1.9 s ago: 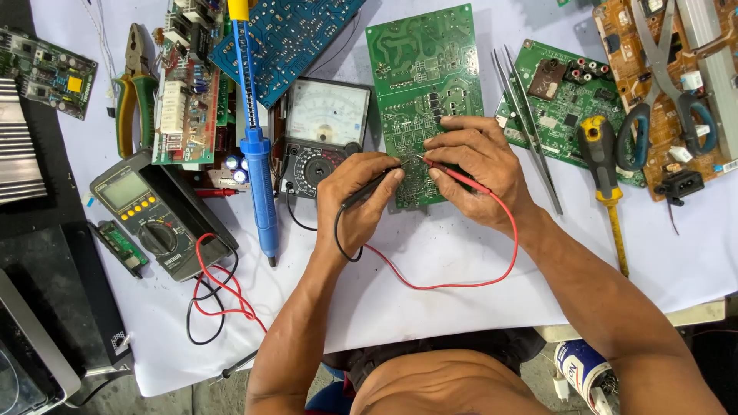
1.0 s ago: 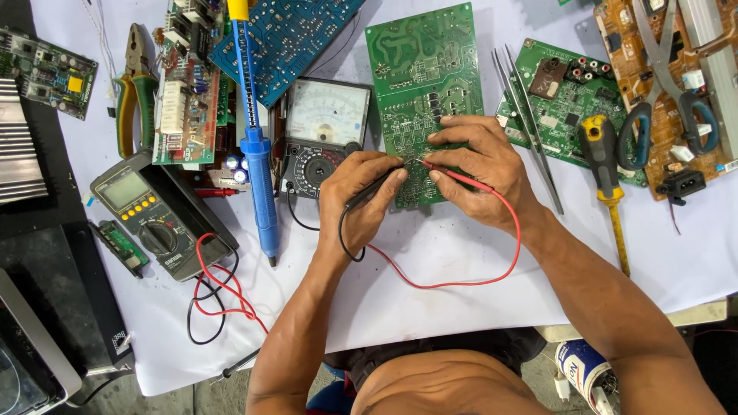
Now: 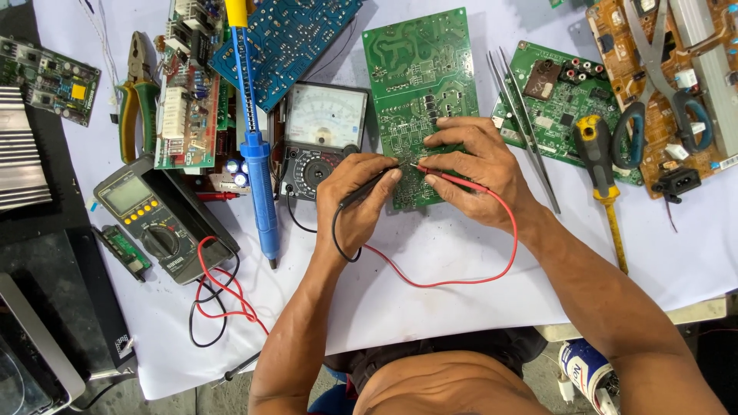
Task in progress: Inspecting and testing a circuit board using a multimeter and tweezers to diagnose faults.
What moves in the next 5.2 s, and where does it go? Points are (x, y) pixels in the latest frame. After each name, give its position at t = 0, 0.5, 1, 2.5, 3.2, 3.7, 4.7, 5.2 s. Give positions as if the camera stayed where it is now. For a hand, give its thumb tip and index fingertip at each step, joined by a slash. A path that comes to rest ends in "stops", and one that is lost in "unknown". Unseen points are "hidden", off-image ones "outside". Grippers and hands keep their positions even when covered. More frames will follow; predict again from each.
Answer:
red multimeter probe: (450, 179) (456, 201) (432, 233) (372, 210) (408, 206) (388, 184) stops
black multimeter probe: (366, 188) (413, 243) (408, 231) (371, 225) (404, 233) (390, 222) stops
long metal tweezers: (525, 129) (525, 129) (525, 129) (539, 160) (536, 180) (491, 187) (518, 191) (534, 189)
left hand: (397, 169)/(395, 159) (425, 198)/(434, 160) (425, 208)/(409, 158) (379, 174)/(380, 156) (411, 187)/(413, 172) (392, 180)/(378, 149) (409, 209)/(379, 170) (402, 208)/(376, 164)
right hand: (426, 173)/(423, 163) (422, 198)/(433, 188) (403, 239)/(409, 155) (469, 154)/(480, 147) (420, 197)/(425, 179) (421, 171)/(423, 165) (421, 179)/(420, 175) (422, 182)/(427, 180)

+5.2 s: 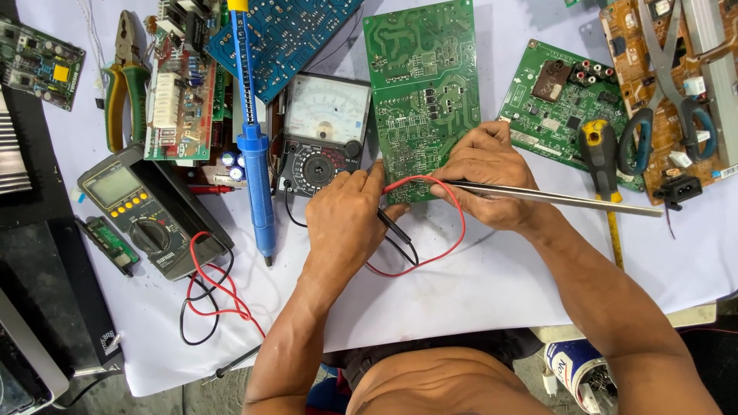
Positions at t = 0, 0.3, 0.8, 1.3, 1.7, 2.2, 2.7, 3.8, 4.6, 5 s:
red multimeter probe: (391, 187) (390, 189) (391, 192) (390, 194) (393, 205) (395, 204) (397, 196) stops
long metal tweezers: (542, 197) (540, 196) (542, 193) (517, 203) (515, 207) (503, 205) (505, 205) (548, 194) (540, 205) (528, 212)
left hand: (403, 210)/(379, 164) (403, 209)/(379, 166) (402, 208)/(379, 164) (399, 210)/(381, 164) (388, 206)/(382, 178) (410, 209)/(384, 174) (407, 204)/(382, 174) (402, 200)/(384, 172) stops
right hand: (428, 188)/(433, 185) (426, 187)/(427, 183) (426, 195)/(428, 190) (423, 187)/(421, 172) (426, 178)/(425, 164) (419, 173)/(417, 158) (419, 177)/(416, 163) (431, 190)/(432, 188) (432, 180)/(430, 177) (423, 189)/(423, 183)

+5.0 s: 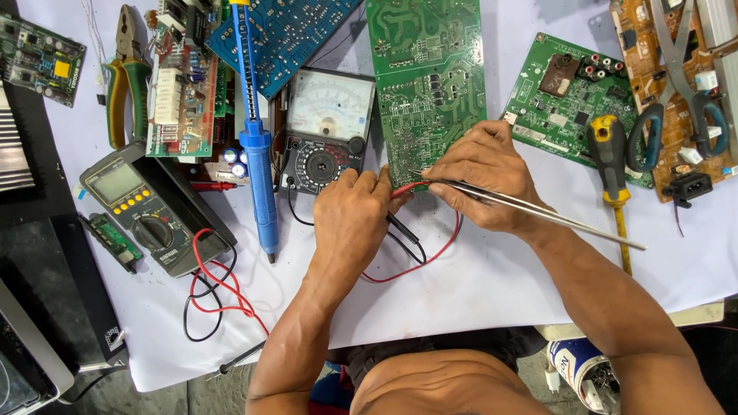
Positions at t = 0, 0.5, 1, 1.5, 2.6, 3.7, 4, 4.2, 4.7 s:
red multimeter probe: (399, 191) (399, 192) (400, 191) (400, 192) (362, 187) (365, 166) stops
black multimeter probe: (401, 227) (401, 227) (402, 227) (402, 228) (347, 219) (350, 203) stops
long metal tweezers: (534, 209) (517, 205) (520, 197) (524, 182) (514, 208) (517, 201) (516, 184) (528, 187) (549, 183)
large green rectangular circuit board: (428, 90) (428, 91) (428, 89) (425, 91) (425, 97) (423, 98) (420, 102) stops
left hand: (404, 197)/(386, 169) (404, 198)/(386, 170) (406, 198)/(386, 171) (404, 201)/(386, 171) (383, 188)/(382, 158) (375, 160)/(379, 149) (382, 165)/(386, 151) stops
right hand: (427, 186)/(426, 180) (432, 172)/(429, 161) (428, 171)/(423, 158) (435, 156)/(430, 144) (432, 168)/(426, 160) (437, 166)/(429, 159) (444, 149)/(439, 137) (437, 162)/(432, 155) (446, 162)/(442, 156)

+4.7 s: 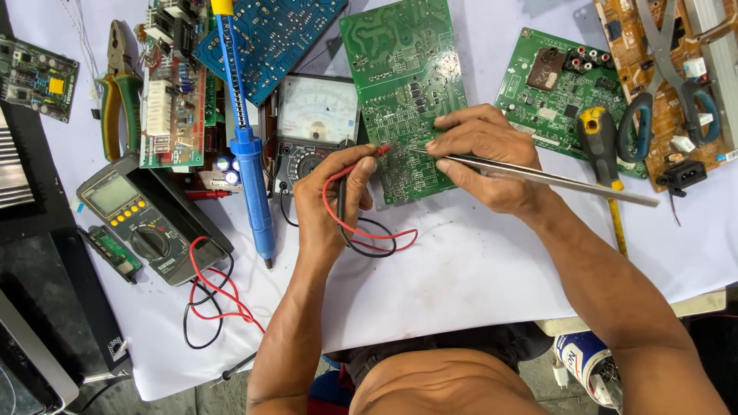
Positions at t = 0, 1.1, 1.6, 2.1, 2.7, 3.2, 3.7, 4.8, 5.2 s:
long metal tweezers: (539, 176) (560, 159) (551, 166) (502, 165) (524, 175) (513, 175) (515, 180) (498, 192) (489, 182)
left hand: (369, 161)/(375, 149) (375, 164)/(376, 155) (375, 165)/(378, 157) (373, 169)/(378, 169) (376, 164)/(376, 159) (369, 160)/(373, 156) (373, 161)/(378, 159) (371, 165)/(373, 158) (362, 163)/(367, 153)
right hand: (436, 159)/(432, 153) (453, 151)/(449, 147) (448, 154)/(445, 148) (442, 158)/(439, 152) (440, 156)/(434, 148) (436, 160)/(434, 154) (435, 159)/(431, 153) (426, 162)/(420, 154) (421, 168)/(417, 164)

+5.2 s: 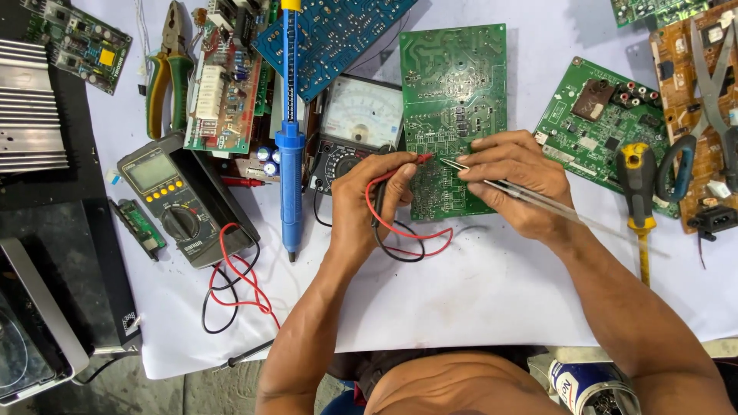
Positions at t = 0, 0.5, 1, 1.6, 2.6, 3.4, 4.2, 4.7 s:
red multimeter probe: (402, 168) (409, 176) (416, 169) (421, 174) (418, 175) (414, 171) (417, 168) (425, 193)
black multimeter probe: (379, 201) (380, 203) (383, 199) (386, 192) (384, 195) (382, 197) (385, 199) (407, 233)
long metal tweezers: (536, 202) (566, 227) (605, 197) (613, 216) (580, 219) (578, 204) (571, 185) (568, 133)
left hand: (409, 167)/(416, 158) (420, 173)/(422, 165) (421, 168)/(424, 164) (423, 167)/(424, 168) (426, 169)/(423, 167) (419, 168)/(420, 166) (421, 165)/(421, 162) (439, 189)/(433, 185)
right hand: (467, 180)/(464, 176) (478, 173)/(476, 170) (490, 172)/(486, 170) (494, 177)/(490, 173) (488, 172)/(482, 168) (488, 166)/(485, 166) (492, 169)/(488, 165) (481, 207)/(470, 186)

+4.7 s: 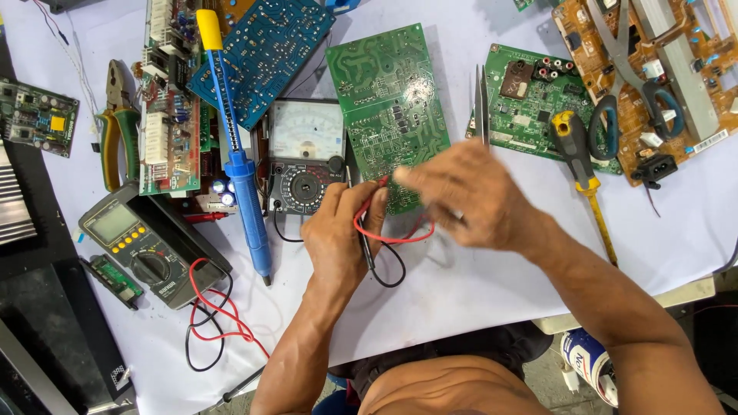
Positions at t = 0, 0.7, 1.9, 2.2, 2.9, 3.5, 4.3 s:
red multimeter probe: (371, 196) (445, 217) (425, 175) (426, 172) (423, 179) (424, 170) (421, 172)
black multimeter probe: (362, 236) (380, 238) (350, 196) (344, 198) (348, 196) stops
left hand: (383, 190)/(378, 187) (390, 206)/(395, 187) (377, 177)/(370, 166) (376, 179)/(369, 167) (376, 179)/(370, 165) stops
right hand: (421, 199)/(407, 181) (420, 211)/(431, 201) (401, 174)/(398, 164) (402, 173)/(401, 161) (400, 178)/(397, 168) (402, 172)/(399, 159) (399, 171)/(396, 160)

